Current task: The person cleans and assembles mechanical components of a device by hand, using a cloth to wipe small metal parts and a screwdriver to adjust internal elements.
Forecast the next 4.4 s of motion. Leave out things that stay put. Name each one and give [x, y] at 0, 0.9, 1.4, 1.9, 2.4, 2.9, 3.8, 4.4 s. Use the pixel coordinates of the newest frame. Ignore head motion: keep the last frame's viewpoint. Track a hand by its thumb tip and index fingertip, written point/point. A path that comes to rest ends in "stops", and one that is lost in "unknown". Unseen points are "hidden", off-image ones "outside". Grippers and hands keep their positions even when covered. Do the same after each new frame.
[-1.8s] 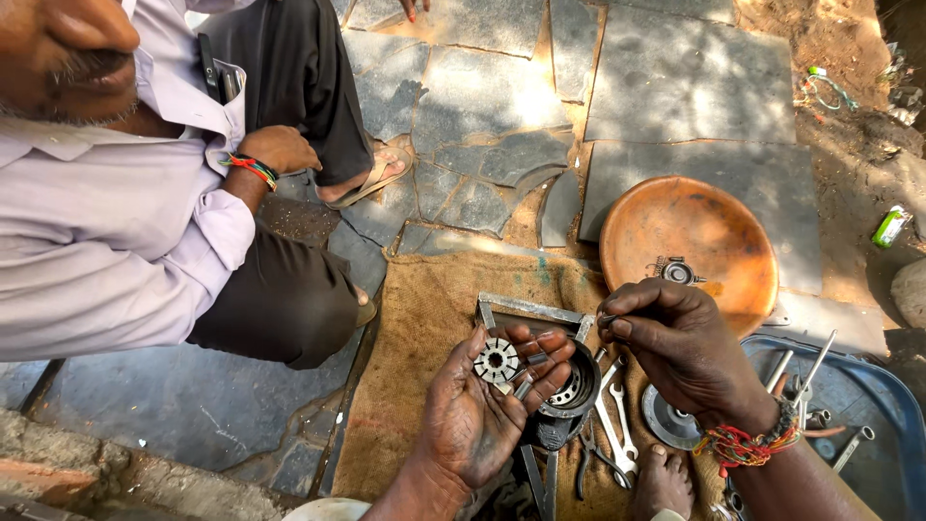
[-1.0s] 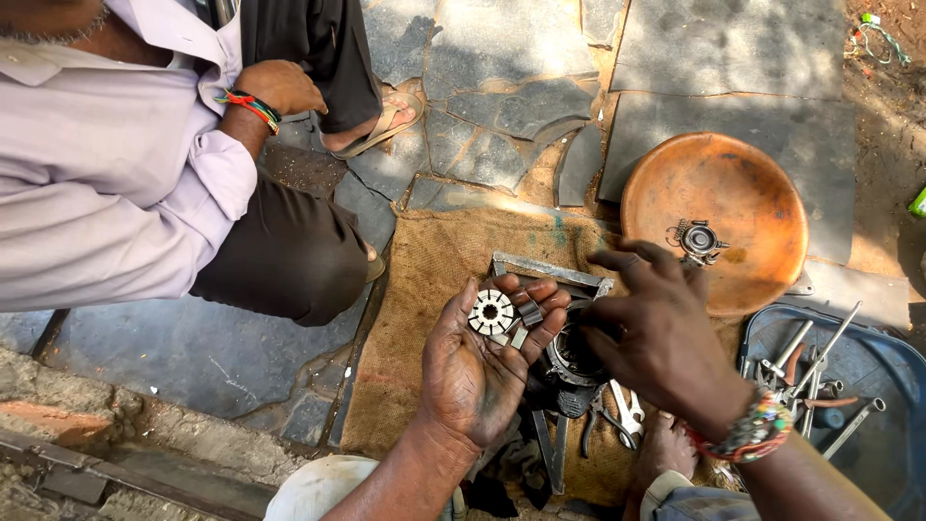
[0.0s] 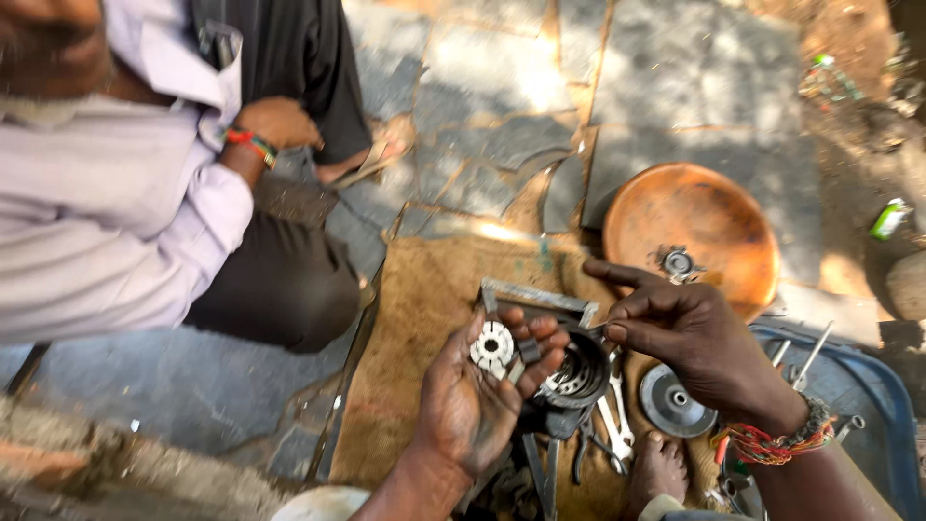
slotted metal rotor with vanes: [492, 347] [521, 361] [521, 360] [483, 336] [499, 355] [501, 354] [482, 352] [477, 345]
small metal pin: [598, 324] [574, 359] [573, 362] hidden hidden hidden hidden hidden
small metal pin: hidden hidden hidden [509, 342] [530, 361] [538, 364] [523, 364] [513, 364]
left hand: [472, 313]/[517, 318] [564, 366]/[550, 337] [559, 363]/[549, 338] [504, 353]/[502, 326] [513, 360]/[515, 340] [521, 364]/[522, 341] [514, 347]/[516, 342] [505, 337]/[505, 333]
right hand: [611, 335]/[605, 332] [588, 359]/[580, 359] [587, 367]/[577, 359] [583, 368]/[574, 356] [568, 385]/[562, 374] [560, 373]/[560, 364] [628, 338]/[620, 324] [573, 393]/[567, 386]

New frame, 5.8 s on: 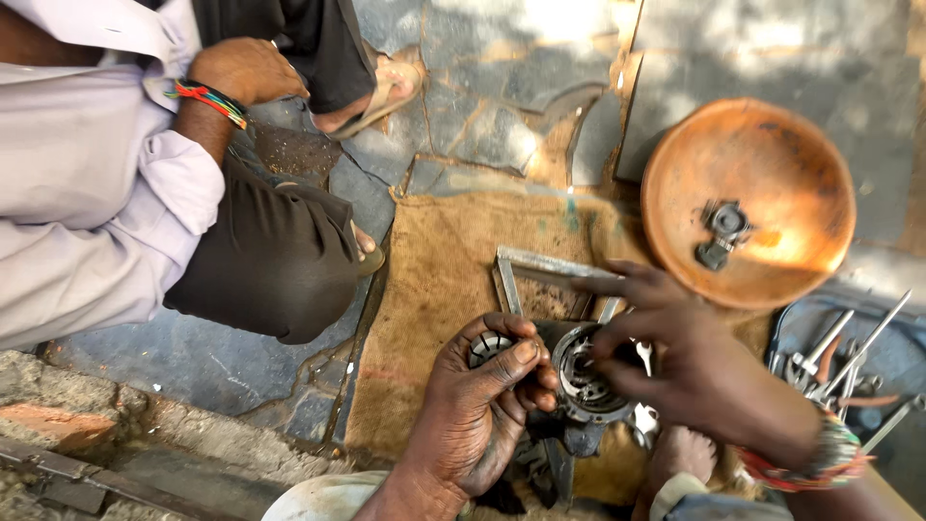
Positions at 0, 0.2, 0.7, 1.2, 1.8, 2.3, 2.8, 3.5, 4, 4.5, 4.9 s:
slotted metal rotor with vanes: [491, 349] [521, 378] [540, 370] [492, 341] [489, 351] [494, 356] [495, 354] [494, 357] [496, 357] [497, 358] [504, 365]
small metal pin: hidden [631, 351] [599, 367] hidden hidden hidden hidden hidden hidden hidden hidden
left hand: [522, 345]/[527, 331] [528, 342]/[550, 337] [589, 375]/[593, 353] [518, 327]/[523, 314] [523, 340]/[530, 325] [524, 342]/[532, 330] [524, 344]/[533, 332] [526, 348]/[532, 337] [526, 347]/[535, 336] [527, 346]/[533, 335] [486, 330]/[526, 334]
right hand: [604, 373]/[602, 367] [643, 348]/[638, 353] [615, 373]/[607, 366] [590, 388]/[590, 372] [593, 376]/[586, 369] [589, 380]/[596, 368] [587, 376]/[594, 376] [590, 372]/[598, 364] [585, 375]/[591, 366] [585, 369]/[590, 362] [589, 361]/[599, 358]

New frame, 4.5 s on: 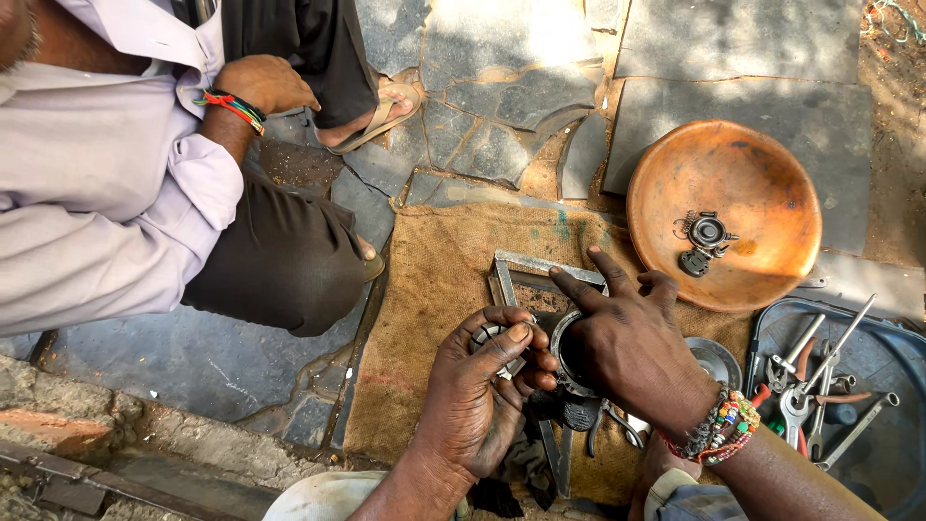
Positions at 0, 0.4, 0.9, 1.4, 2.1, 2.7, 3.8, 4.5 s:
left hand: [519, 328]/[524, 319] [481, 311]/[517, 317] [483, 313]/[518, 315] [483, 313]/[518, 315] [485, 310]/[515, 314] [490, 308]/[516, 306] [506, 312]/[508, 312] [489, 300]/[536, 312]
right hand: [574, 355]/[579, 349] [578, 348]/[587, 345] [576, 356]/[579, 358] [582, 351]/[586, 345] [602, 339]/[590, 323] [579, 361]/[567, 355] [589, 344]/[577, 322] [589, 355]/[578, 330]

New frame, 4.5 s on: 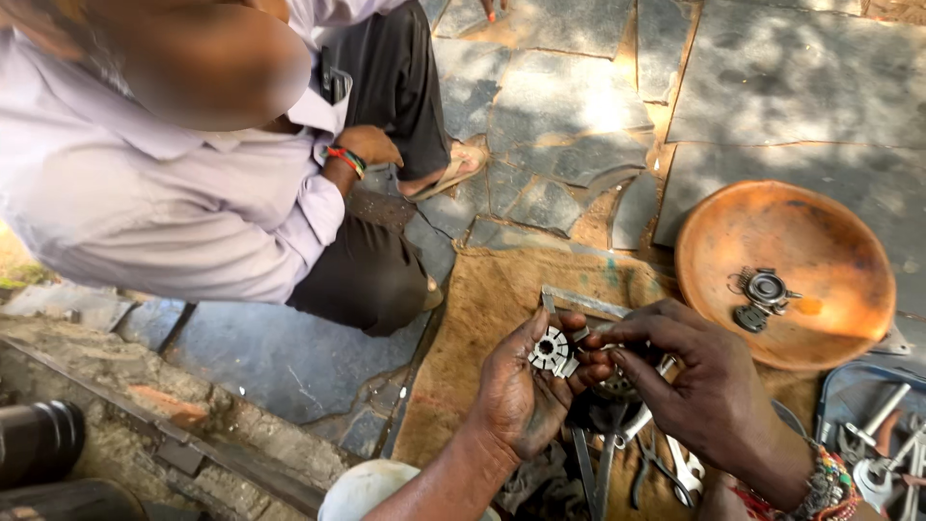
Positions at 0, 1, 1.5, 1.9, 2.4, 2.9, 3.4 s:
slotted metal rotor with vanes: [548, 349] [565, 462] [414, 462] [453, 426] [455, 413] [451, 413] [445, 415]
dark cloth rag: [538, 485] [538, 485] [538, 485] [544, 471] [569, 441] [546, 476] outside
left hand: [535, 310]/[575, 324] [546, 415]/[600, 424] [393, 424]/[425, 439] [439, 391]/[469, 405] [441, 382]/[475, 391] [426, 379]/[475, 381] [420, 379]/[469, 387]
right hand: [619, 361]/[610, 338] [625, 464]/[624, 437] outside [538, 495]/[540, 484] [521, 477]/[518, 451] [516, 476]/[530, 432] outside

